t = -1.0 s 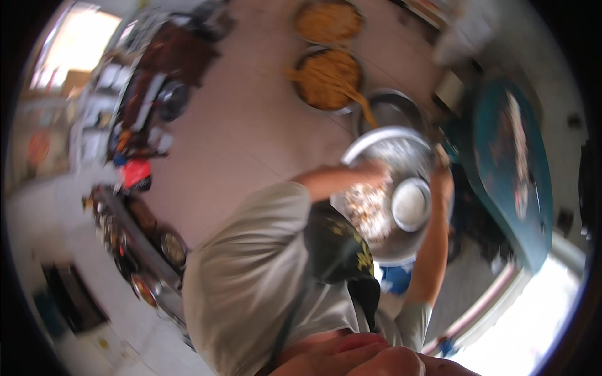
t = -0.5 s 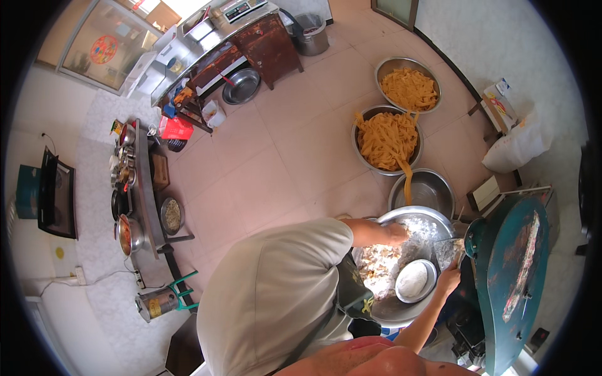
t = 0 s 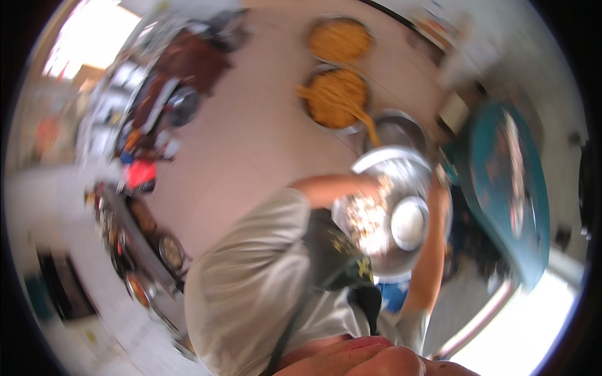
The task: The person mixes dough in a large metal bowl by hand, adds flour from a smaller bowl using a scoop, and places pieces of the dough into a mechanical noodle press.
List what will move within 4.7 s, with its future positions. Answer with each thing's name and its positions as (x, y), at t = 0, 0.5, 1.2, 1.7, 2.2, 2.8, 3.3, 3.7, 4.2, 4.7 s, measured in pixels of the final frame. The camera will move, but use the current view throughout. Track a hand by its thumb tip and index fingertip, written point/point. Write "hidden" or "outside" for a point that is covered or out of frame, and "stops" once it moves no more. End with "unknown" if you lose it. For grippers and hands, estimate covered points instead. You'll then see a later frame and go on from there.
wooden-handled dough scraper: (440, 177) (374, 209) (381, 256) (371, 248) stops
handful of floury dough pieces: hidden (376, 187) (429, 172) stops
left hand: (380, 204)/(375, 194) (364, 198)/(372, 193) (373, 206)/(387, 201) (361, 201)/(378, 201) (359, 205)/(376, 203) (362, 203)/(374, 196) (364, 205)/(374, 196) stops
right hand: (432, 184)/(434, 170) (374, 211)/(371, 205) (384, 258)/(386, 259) (329, 290)/(326, 287) (329, 297)/(324, 297) (327, 281)/(326, 278) (327, 275)/(337, 269) (324, 278)/(332, 272) (338, 274)/(345, 270) (370, 355)/(368, 350)

